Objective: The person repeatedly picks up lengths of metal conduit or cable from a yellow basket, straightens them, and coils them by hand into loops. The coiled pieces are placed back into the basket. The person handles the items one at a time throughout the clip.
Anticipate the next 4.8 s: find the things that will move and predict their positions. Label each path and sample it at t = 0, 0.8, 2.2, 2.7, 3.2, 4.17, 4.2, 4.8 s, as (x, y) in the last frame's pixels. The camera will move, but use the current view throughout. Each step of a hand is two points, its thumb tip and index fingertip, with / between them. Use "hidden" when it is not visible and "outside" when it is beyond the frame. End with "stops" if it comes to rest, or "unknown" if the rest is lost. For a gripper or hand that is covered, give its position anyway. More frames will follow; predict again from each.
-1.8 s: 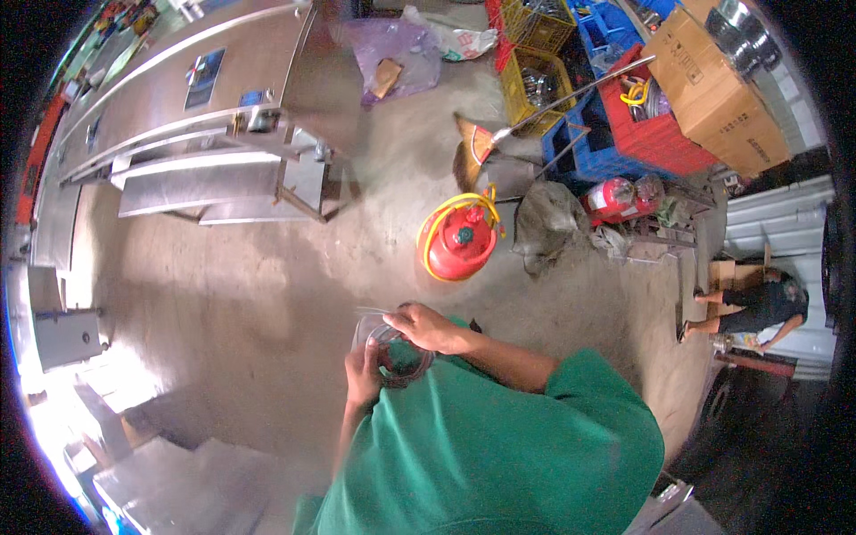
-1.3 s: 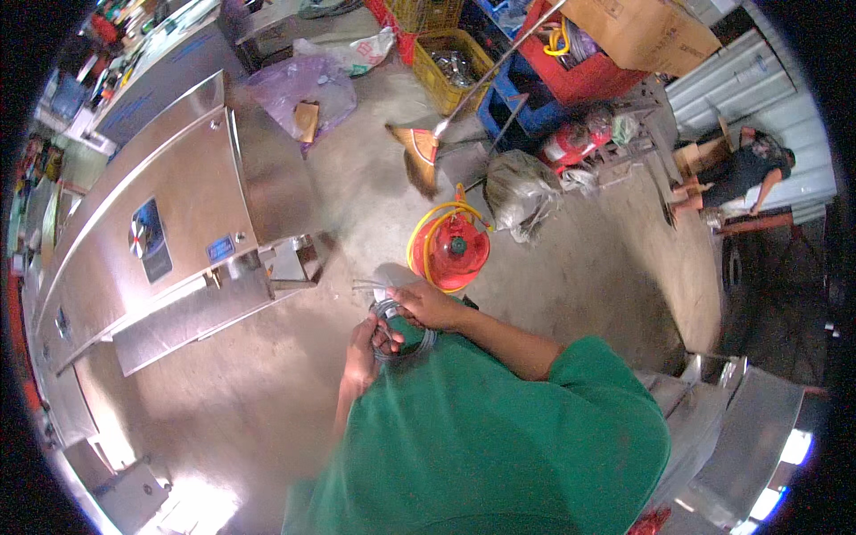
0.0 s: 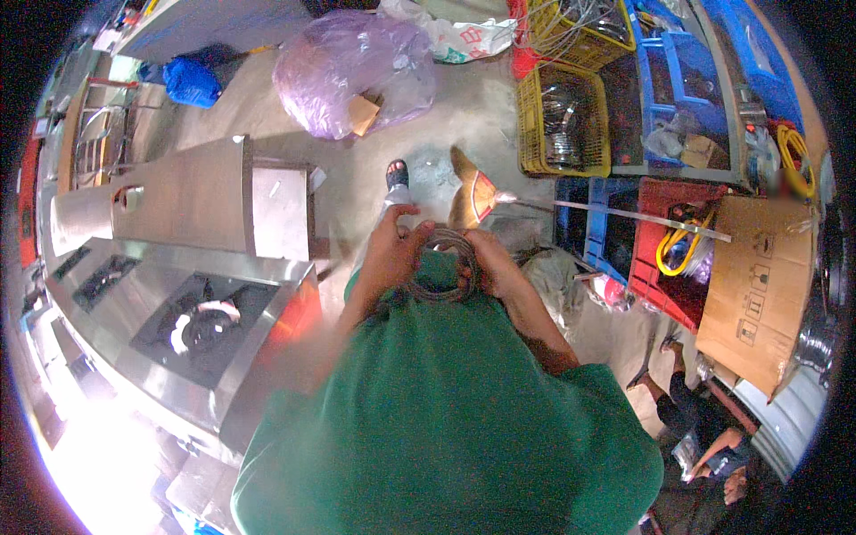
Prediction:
small coil of grey cable: (440, 265) (411, 130) (517, 54) outside outside outside outside hidden
long grey cable: hidden (579, 4) (579, 4) (579, 4) (569, 6) outside outside outside
left hand: (428, 224)/(413, 219) (434, 45)/(446, 35) outside outside outside outside outside outside
right hand: (462, 228)/(443, 243) (479, 37)/(463, 68) outside outside outside outside outside outside

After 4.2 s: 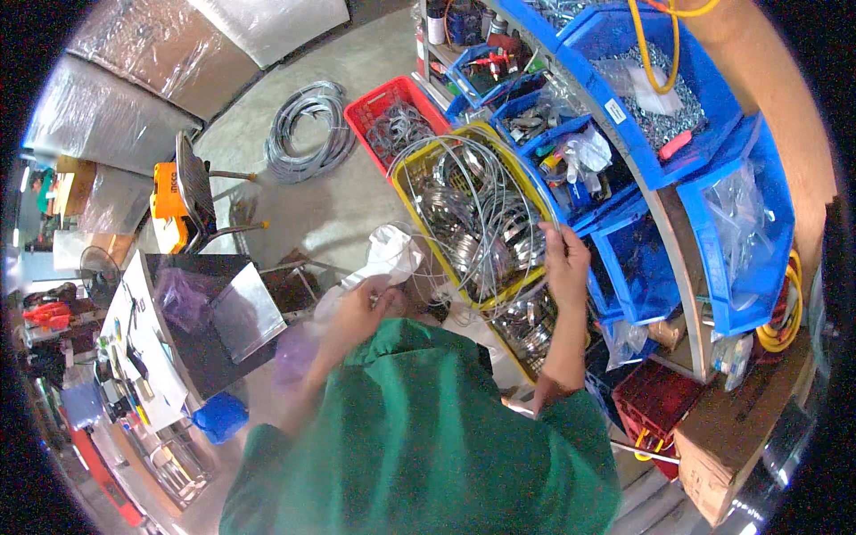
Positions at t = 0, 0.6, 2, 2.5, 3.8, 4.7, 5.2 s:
long grey cable: (488, 221) (485, 265) (343, 370) (344, 382) (335, 375) (353, 393) (341, 390)
left hand: (391, 294)/(385, 284) (409, 249)/(415, 245) (293, 458)/(295, 451) (311, 457)/(309, 449) (288, 429)/(284, 417) (322, 447)/(330, 440) (279, 471)/(286, 473)
right hand: (549, 231)/(541, 227) (560, 388)/(566, 380) (321, 431)/(332, 428) (325, 431)/(330, 423) (317, 416)/(318, 412) (331, 439)/(329, 430) (308, 398)/(310, 388)

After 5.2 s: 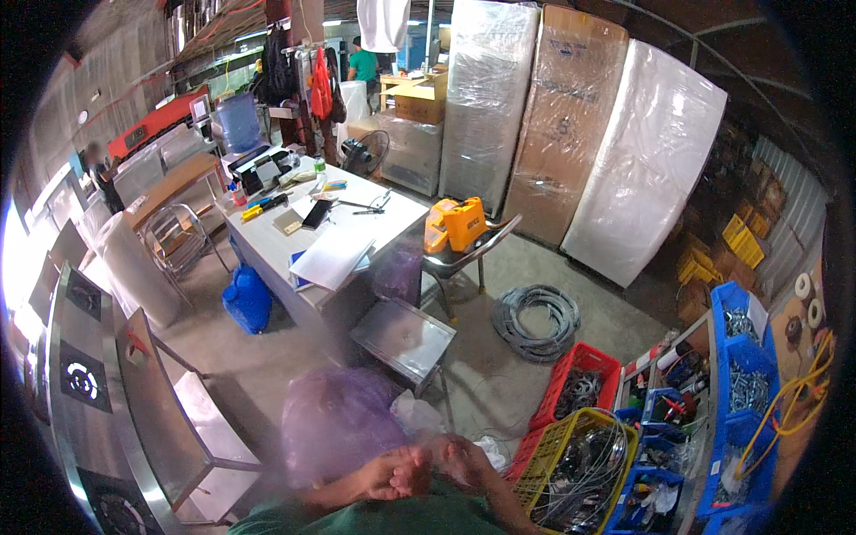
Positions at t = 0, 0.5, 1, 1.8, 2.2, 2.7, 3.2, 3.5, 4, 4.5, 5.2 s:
long grey cable: (431, 463) (409, 425) (394, 453) (420, 458) (433, 467) (377, 369) (386, 396) (391, 410) (390, 421) (372, 415) (387, 421)
left hand: (411, 451)/(424, 460) (432, 437)/(437, 428) (407, 474)/(407, 471) (411, 468)/(413, 472) (411, 460)/(393, 487) (330, 371)/(345, 411) (419, 425)/(404, 423) (419, 443)/(424, 436) (415, 449)/(412, 443) (403, 440)/(382, 442) (401, 460)/(391, 451)
right hand: (446, 444)/(439, 439) (415, 471)/(412, 465) (411, 474)/(422, 462) (426, 466)/(414, 452) (461, 427)/(448, 419) (414, 443)/(399, 443) (415, 462)/(408, 455) (423, 452)/(426, 448) (425, 451)/(432, 440) (467, 422)/(475, 408) (404, 426)/(417, 425)

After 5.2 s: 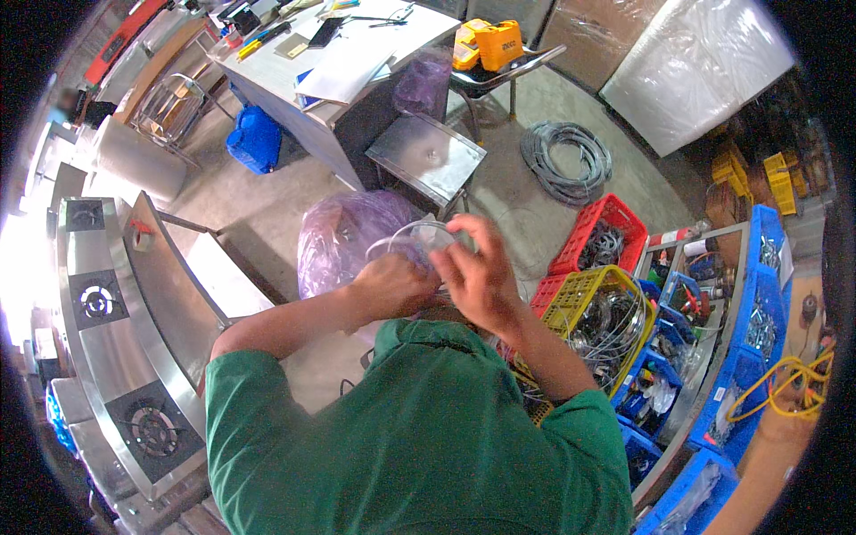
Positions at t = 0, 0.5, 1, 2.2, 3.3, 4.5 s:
long grey cable: (412, 249) (425, 262) (418, 268) (385, 245) (452, 241) (406, 185)
left hand: (427, 299)/(415, 287) (436, 321)/(416, 300) (428, 312)/(407, 306) (319, 226)/(332, 258) (418, 230)/(424, 270) (348, 174)/(357, 218)
right hand: (435, 256)/(452, 256) (451, 287)/(446, 292) (481, 304)/(485, 291) (550, 234)/(538, 243) (442, 263)/(427, 268) (538, 254)/(530, 250)

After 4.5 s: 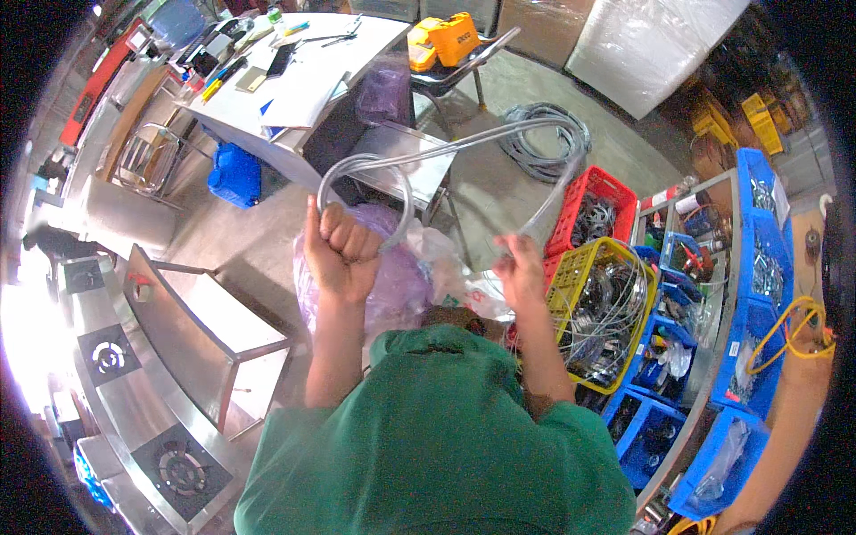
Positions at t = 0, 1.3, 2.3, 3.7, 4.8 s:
long grey cable: (368, 198) (418, 224) (347, 147) (431, 216) (447, 272)
left hand: (307, 199)/(322, 240) (363, 204)/(378, 239) (295, 157)/(315, 186) (384, 205)/(415, 215) (427, 240)/(449, 264)
right hand: (517, 240)/(509, 238) (448, 269)/(436, 259) (495, 309)/(499, 304) (473, 241)/(464, 210) (435, 233)/(436, 226)

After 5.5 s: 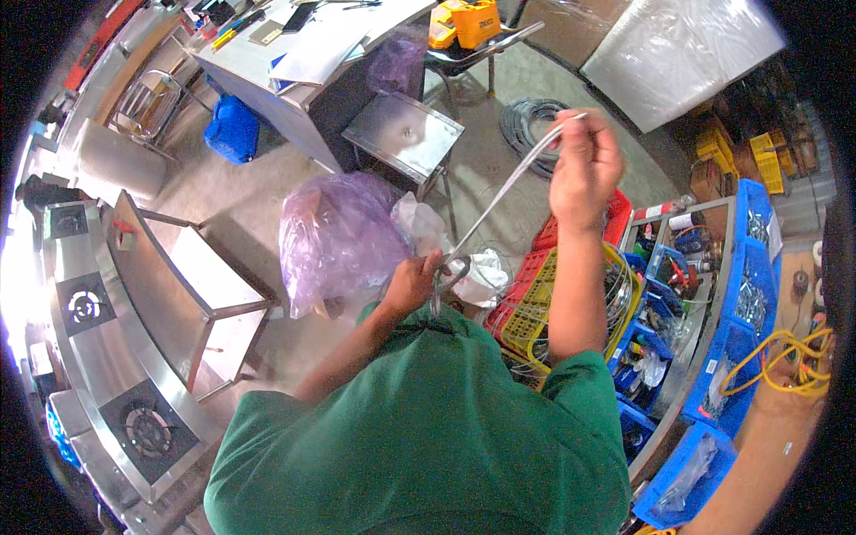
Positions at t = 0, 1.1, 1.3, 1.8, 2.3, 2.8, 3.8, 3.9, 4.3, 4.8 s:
long grey cable: (448, 274) (476, 292) (483, 298) (474, 304) (469, 319) (431, 271) (411, 254) (426, 254) (416, 222) (427, 253)
left hand: (440, 252)/(444, 273) (460, 260)/(461, 295) (454, 264)/(460, 298) (441, 257)/(437, 300) (437, 264)/(437, 304) (411, 232)/(410, 258) (372, 202)/(361, 243) (390, 206)/(383, 246) (373, 188)/(378, 224) (408, 204)/(413, 241)
right hand: (566, 121)/(557, 120) (584, 30)/(574, 43) outside outside (645, 31)/(637, 29) (525, 228)/(517, 228) (504, 204)/(490, 215) (501, 189)/(490, 200) (453, 215)/(432, 219) (423, 242)/(413, 250)

